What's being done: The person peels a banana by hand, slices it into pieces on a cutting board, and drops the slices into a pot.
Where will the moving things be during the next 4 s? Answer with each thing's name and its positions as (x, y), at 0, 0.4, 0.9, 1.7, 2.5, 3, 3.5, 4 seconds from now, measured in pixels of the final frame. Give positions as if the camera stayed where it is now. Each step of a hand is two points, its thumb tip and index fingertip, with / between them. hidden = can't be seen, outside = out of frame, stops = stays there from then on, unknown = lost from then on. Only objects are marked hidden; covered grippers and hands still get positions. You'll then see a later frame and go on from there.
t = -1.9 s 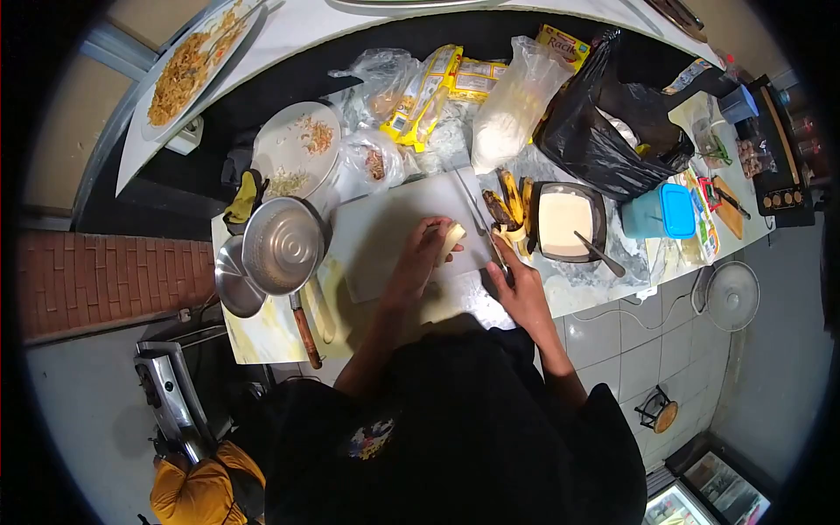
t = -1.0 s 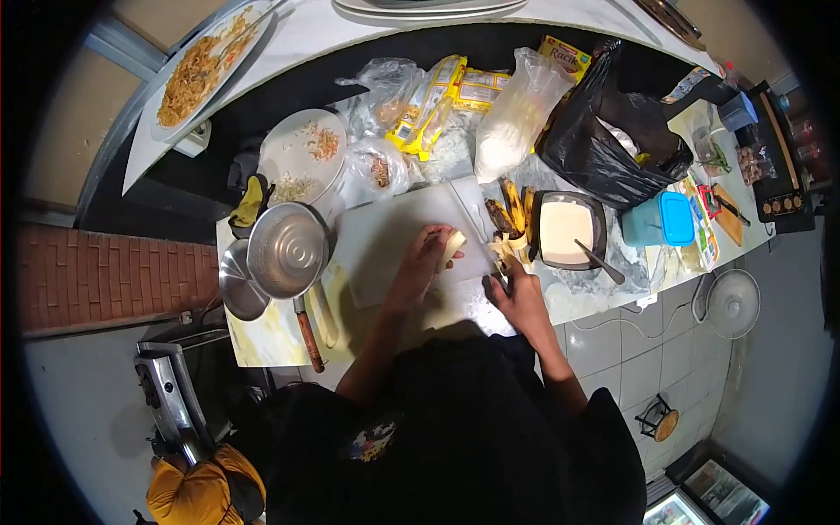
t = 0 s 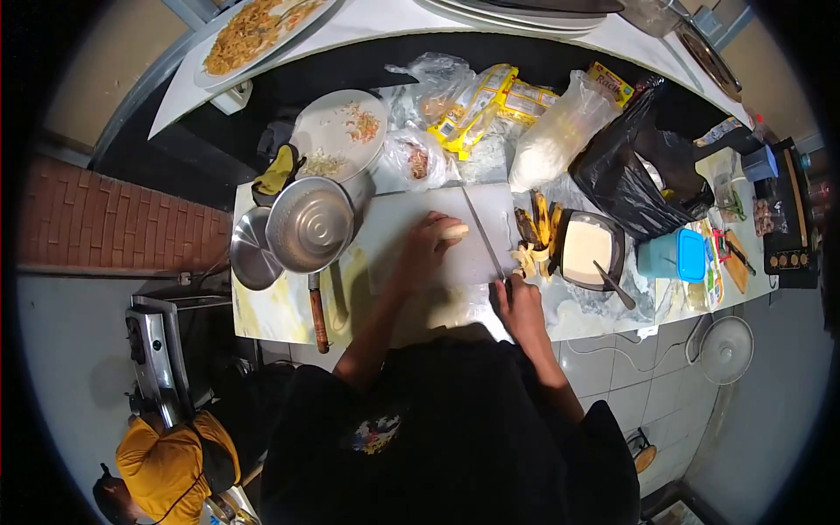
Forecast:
kitchen knife with black handle: (490, 249) (487, 250) (482, 252) (481, 244) (473, 244) stops
right hand: (500, 283)/(507, 285) (494, 286)/(503, 290) (490, 286)/(495, 252) (490, 291)/(493, 243) (482, 297)/(485, 248) stops

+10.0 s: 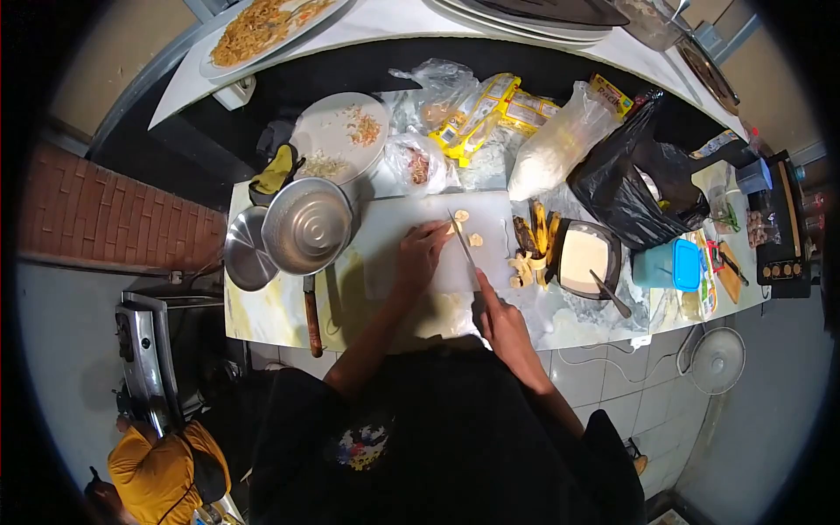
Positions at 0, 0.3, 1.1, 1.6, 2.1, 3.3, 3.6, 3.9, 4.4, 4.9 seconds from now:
left hand: (444, 237)/(446, 223) (446, 240)/(448, 226) (442, 238)/(445, 225) (443, 238)/(446, 222) (441, 245)/(447, 228) (443, 241)/(447, 226) (444, 242)/(446, 227) (444, 242)/(447, 228) (443, 247)/(445, 230) (458, 249)/(461, 233)
right hand: (485, 318)/(483, 270) (481, 319)/(481, 273) (483, 317)/(479, 270) (489, 314)/(483, 267) (487, 318)/(486, 272) (481, 319)/(479, 273) (486, 321)/(482, 276) (493, 319)/(486, 276) (492, 327)/(491, 284) (485, 336)/(484, 293)

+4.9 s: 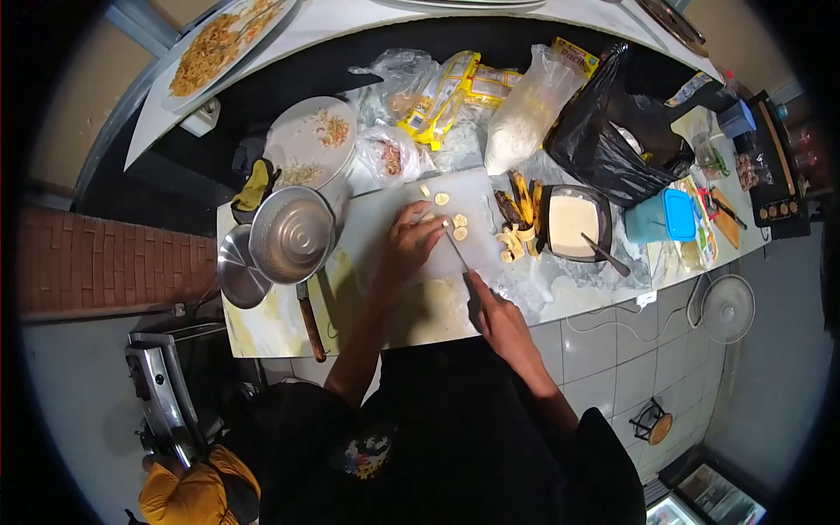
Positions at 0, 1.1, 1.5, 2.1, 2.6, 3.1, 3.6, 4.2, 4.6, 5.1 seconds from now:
left hand: (442, 232)/(443, 216) (427, 229)/(427, 215) (426, 229)/(425, 216) (425, 228)/(424, 217) (424, 230)/(424, 216) (423, 229)/(422, 219) stops
right hand: (483, 315)/(475, 272) (479, 306)/(471, 262) (473, 306)/(463, 261) (471, 306)/(460, 260) (480, 306)/(470, 263) (470, 308)/(461, 263) (470, 312)/(459, 264) (476, 309)/(464, 265) (475, 310)/(466, 265) (467, 311)/(458, 268)

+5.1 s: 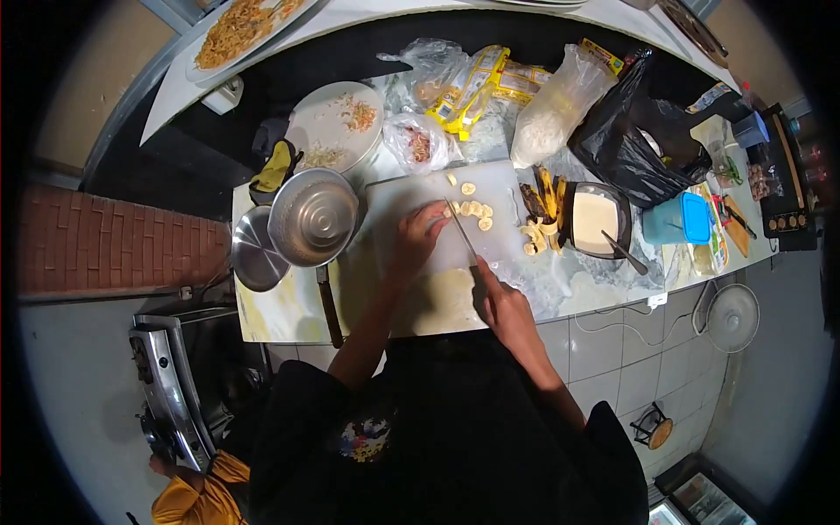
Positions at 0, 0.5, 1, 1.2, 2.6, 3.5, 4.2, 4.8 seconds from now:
kitchen knife with black handle: (472, 251) (469, 251) (471, 251) (471, 251) (546, 261) (487, 252) (482, 256) (509, 244)
left hand: (445, 221)/(442, 207) (445, 223)/(440, 206) (444, 224)/(441, 203) (443, 224)/(441, 203) (470, 223)/(463, 193) (483, 224)/(472, 173) (478, 208)/(473, 186) (467, 218)/(457, 191)
right hand: (489, 301)/(483, 257) (491, 302)/(480, 255) (495, 303)/(482, 253) (494, 304)/(483, 254) (557, 304)/(557, 269) (495, 273)/(493, 244) (492, 277)/(489, 248) (526, 289)/(522, 249)

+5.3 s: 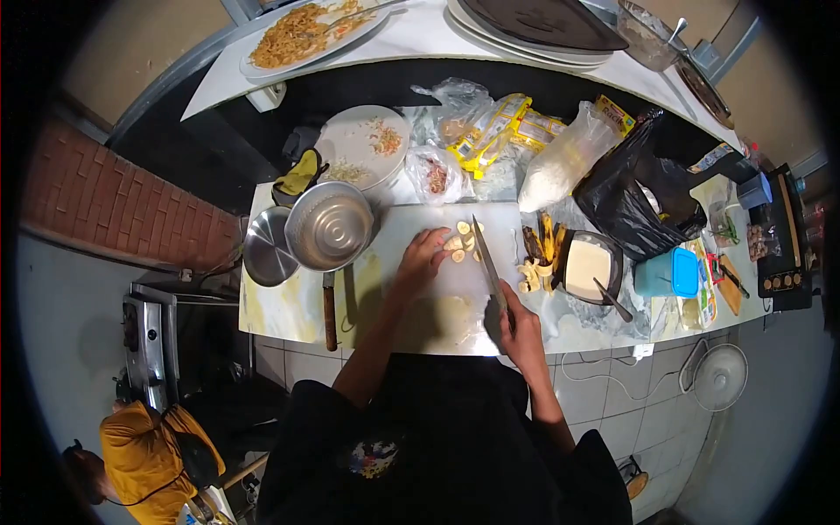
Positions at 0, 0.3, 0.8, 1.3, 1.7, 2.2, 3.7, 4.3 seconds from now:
kitchen knife with black handle: (492, 276) (477, 278) (468, 278) (446, 270) (445, 265) (434, 262) (429, 259) (438, 262)
peeled banana: hidden hidden (437, 245) (415, 234) (414, 240) (417, 238) (414, 234) (410, 234)
left hand: (447, 254)/(447, 229) (445, 253)/(446, 228) (436, 252)/(439, 225) (413, 240)/(412, 215) (413, 246)/(409, 229) (415, 243)/(416, 234) (416, 236)/(415, 232) (419, 243)/(415, 226)
right hand: (506, 311)/(505, 279) (492, 310)/(492, 278) (481, 318)/(481, 287) (466, 304)/(461, 273) (464, 293)/(459, 268) (449, 301)/(446, 264) (443, 300)/(437, 261) (453, 291)/(447, 257)

